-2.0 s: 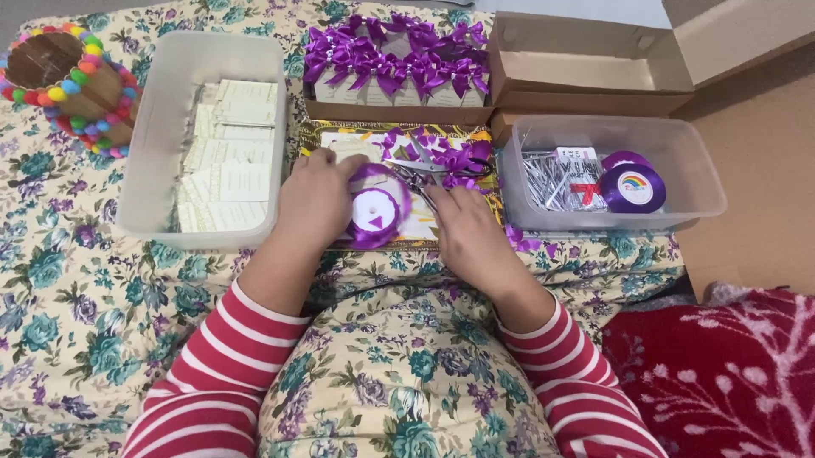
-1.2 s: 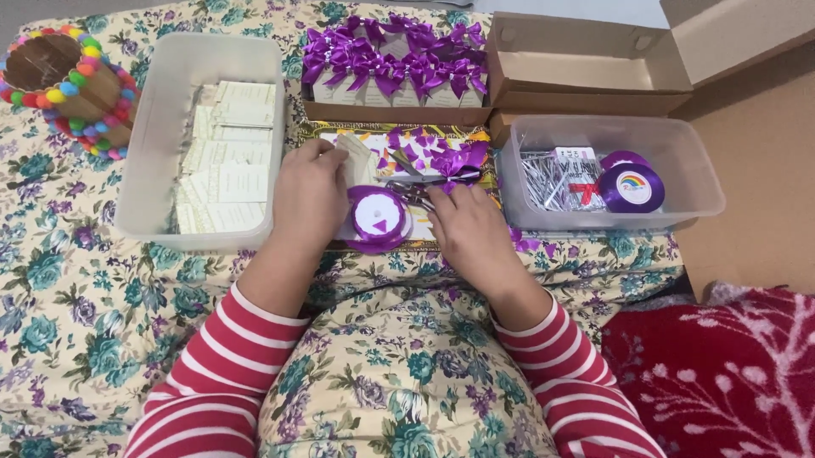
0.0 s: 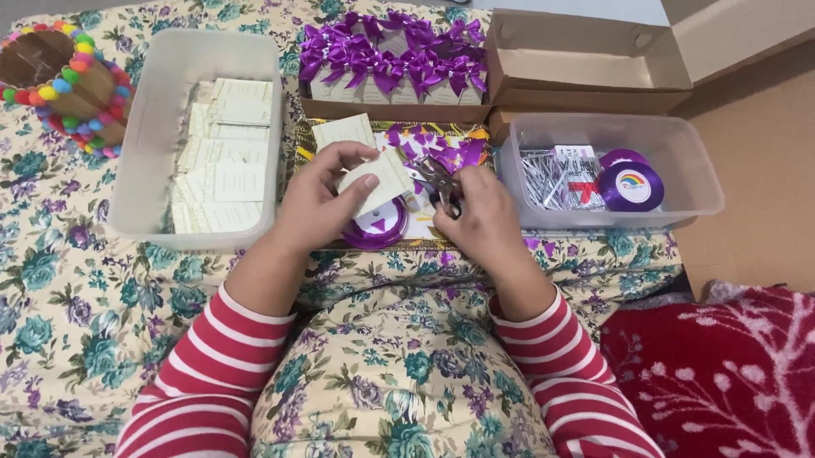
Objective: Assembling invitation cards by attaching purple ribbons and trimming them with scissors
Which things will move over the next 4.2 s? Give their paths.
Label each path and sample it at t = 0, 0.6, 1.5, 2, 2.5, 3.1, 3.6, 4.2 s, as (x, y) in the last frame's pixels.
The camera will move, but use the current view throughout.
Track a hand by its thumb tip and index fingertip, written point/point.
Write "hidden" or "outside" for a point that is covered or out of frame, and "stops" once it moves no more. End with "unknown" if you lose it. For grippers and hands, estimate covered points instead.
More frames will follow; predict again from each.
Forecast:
cream invitation card: (377, 181) (377, 192) (379, 203) (378, 205) (379, 204) (373, 183) (370, 179) (393, 220)
metal hole punch: (434, 181) (431, 193) (427, 201) (427, 202) (428, 203) (419, 200) (429, 205) (429, 205)
purple ribbon bow: (463, 154) (463, 154) (463, 154) (463, 154) (463, 154) (463, 154) (461, 160) (449, 165)
left hand: (369, 179)/(372, 153) (371, 187)/(379, 175) (371, 200)/(382, 191) (369, 201)/(381, 193) (370, 201)/(380, 191) (368, 178)/(369, 162) (366, 173)/(359, 159) (384, 221)/(389, 198)
right hand: (439, 213)/(455, 191) (455, 194)/(465, 195) (458, 198)/(461, 202) (459, 197)/(461, 204) (453, 206)/(459, 203) (409, 212)/(432, 197) (484, 176)/(462, 146) (453, 176)/(464, 138)

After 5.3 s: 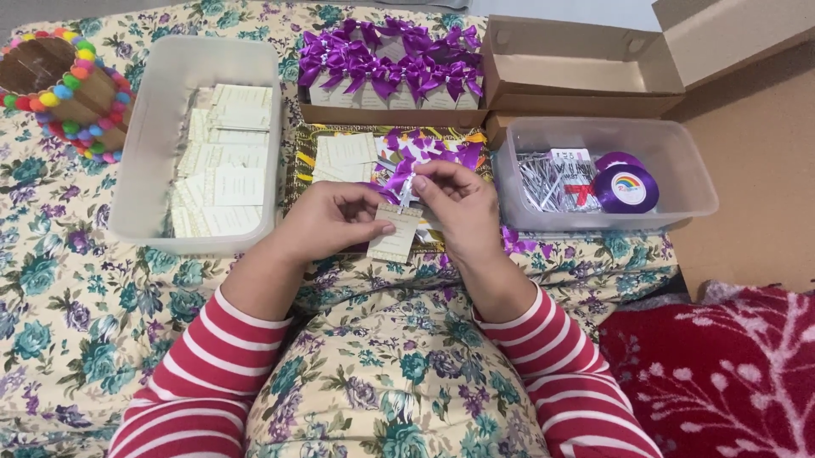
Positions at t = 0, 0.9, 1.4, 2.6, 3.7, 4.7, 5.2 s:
cream invitation card: (393, 233) (390, 235) (390, 232) (375, 252) (381, 258) (383, 254) (385, 251)
purple ribbon bow: (404, 174) (393, 194) (387, 194) (392, 210) (400, 222) (390, 215) (391, 214)
left hand: (388, 235)/(387, 212) (387, 229)/(390, 178) (387, 227)/(389, 172) (382, 216)/(387, 208) (391, 226)/(395, 218) (385, 229)/(388, 218) (384, 231)/(391, 217)
right hand: (413, 182)/(417, 167) (412, 192)/(406, 180) (407, 205)/(403, 188) (395, 213)/(396, 208) (404, 202)/(402, 205) (398, 210)/(395, 210) (396, 218)/(388, 199)

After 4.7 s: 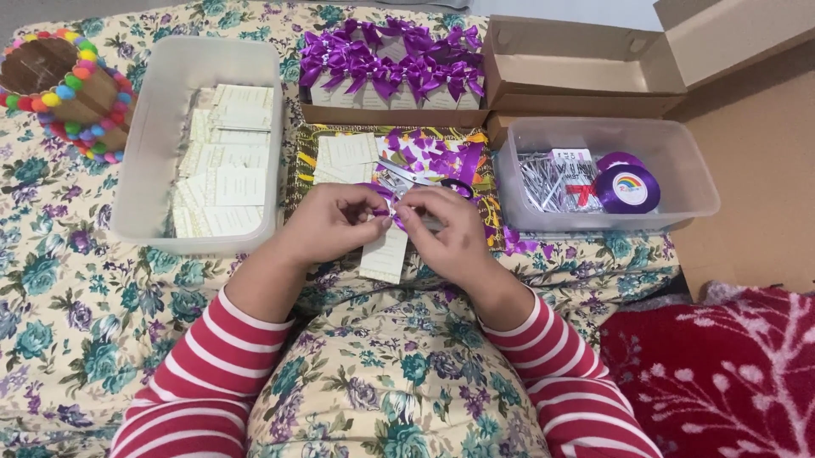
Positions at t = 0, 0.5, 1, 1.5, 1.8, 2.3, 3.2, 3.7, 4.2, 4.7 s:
purple ribbon bow: (392, 215) (392, 213) (396, 213) (397, 216) (398, 217) (395, 216) (392, 220) (395, 221) (396, 220) (401, 229)
left hand: (387, 228)/(390, 217) (386, 231)/(393, 216) (385, 233)/(388, 211) (386, 234)/(390, 212) (385, 233)/(391, 209) (383, 235)/(391, 205) (385, 236)/(391, 205) (385, 237)/(392, 202) stops
right hand: (400, 209)/(397, 210) (398, 217)/(390, 198) (402, 221)/(400, 203) (401, 220)/(404, 189) (398, 221)/(403, 194) (400, 220)/(400, 196) (402, 220)/(399, 197) (401, 224)/(401, 198) (401, 222)/(406, 197) (418, 239)/(397, 223)

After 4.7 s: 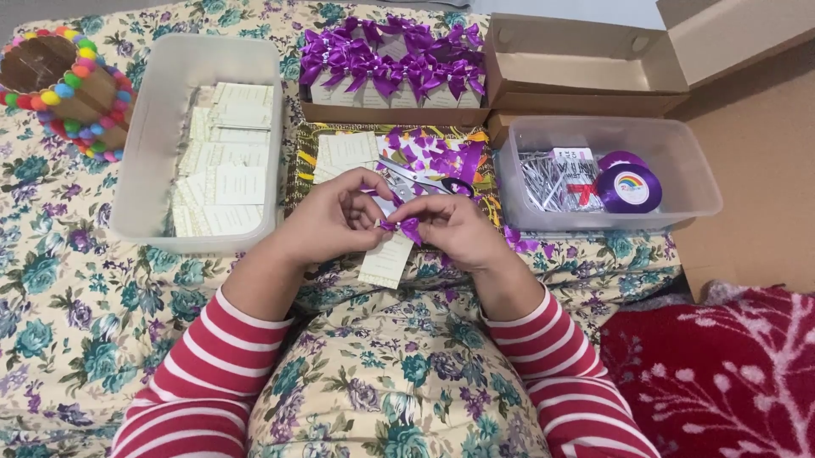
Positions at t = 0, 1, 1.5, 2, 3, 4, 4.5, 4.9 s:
purple ribbon bow: (402, 228) (403, 237) (405, 234) (402, 225) (395, 206) (387, 210) (388, 211) (384, 205)
left hand: (382, 238)/(391, 197) (385, 245)/(394, 202) (386, 244)/(393, 202) (385, 236)/(389, 196) (386, 219)/(386, 210) (387, 225)/(392, 210) (389, 228)/(393, 216) (389, 219)/(393, 211)
right hand: (419, 238)/(398, 222) (404, 231)/(398, 223) (401, 221)/(398, 215) (418, 217)/(401, 214) (403, 208)/(397, 192) (399, 212)/(394, 213) (402, 205)/(400, 202) (399, 210)/(393, 203)

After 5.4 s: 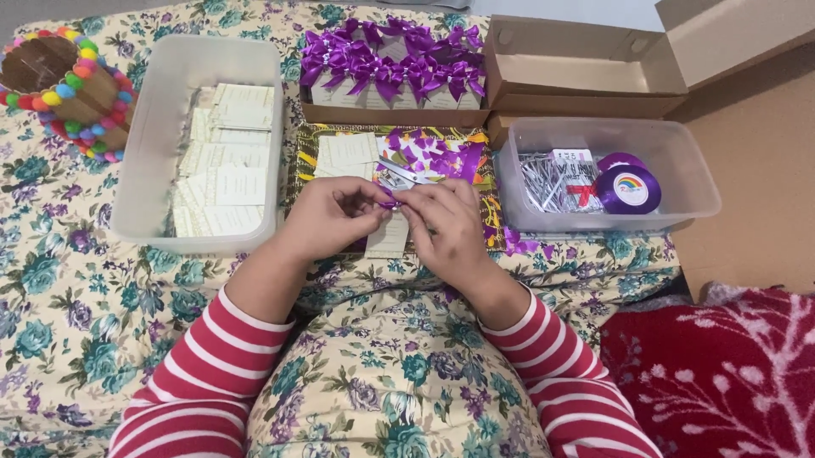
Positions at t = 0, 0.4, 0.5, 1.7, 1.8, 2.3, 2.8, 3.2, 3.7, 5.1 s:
purple ribbon bow: (391, 204) (400, 209) (400, 209) (396, 218) (396, 217) (393, 216) (398, 218) (392, 210) (390, 206) (402, 225)
left hand: (385, 218)/(389, 204) (386, 219)/(389, 201) (387, 218)/(390, 201) (392, 231)/(397, 207) (391, 232)/(396, 207) (391, 230)/(393, 204) (391, 233)/(394, 201) (390, 227)/(396, 188) (389, 223)/(391, 177) (393, 228)/(398, 212)
right hand: (405, 205)/(397, 195) (402, 214)/(397, 202) (404, 213)/(400, 205) (408, 224)/(396, 227) (409, 222)/(395, 227) (407, 224)/(398, 230) (403, 223)/(393, 223) (404, 212)/(399, 215) (403, 208)/(400, 203) (403, 218)/(403, 213)

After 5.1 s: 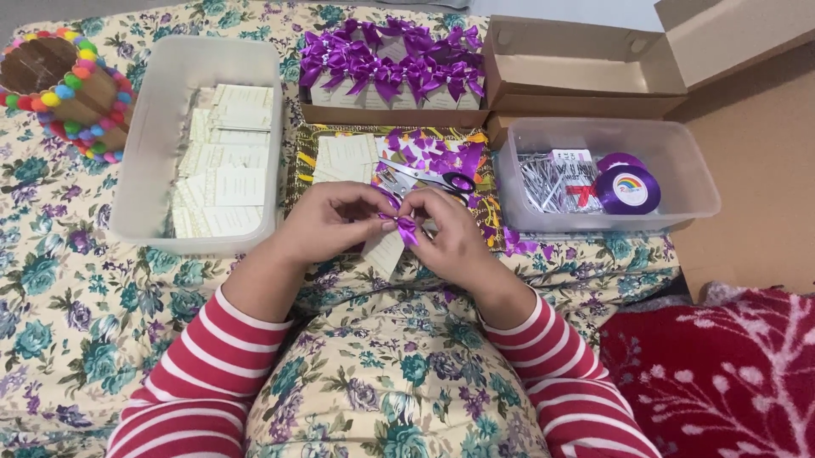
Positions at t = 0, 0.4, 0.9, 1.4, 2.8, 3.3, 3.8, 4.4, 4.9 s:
cream invitation card: (383, 253) (387, 244) (390, 247) (390, 247) (398, 243) (399, 248) (397, 249) (401, 239) (404, 237)
purple ribbon bow: (401, 225) (401, 226) (404, 231) (405, 224) (400, 213) (400, 216) (397, 218) (400, 206) (400, 208)
left hand: (392, 229)/(396, 213) (388, 221)/(391, 216) (390, 233)/(391, 223) (389, 225)/(396, 213) (384, 216)/(392, 192) (380, 220)/(395, 188) (378, 221)/(401, 188) (392, 218)/(394, 198) (390, 210)/(394, 200)

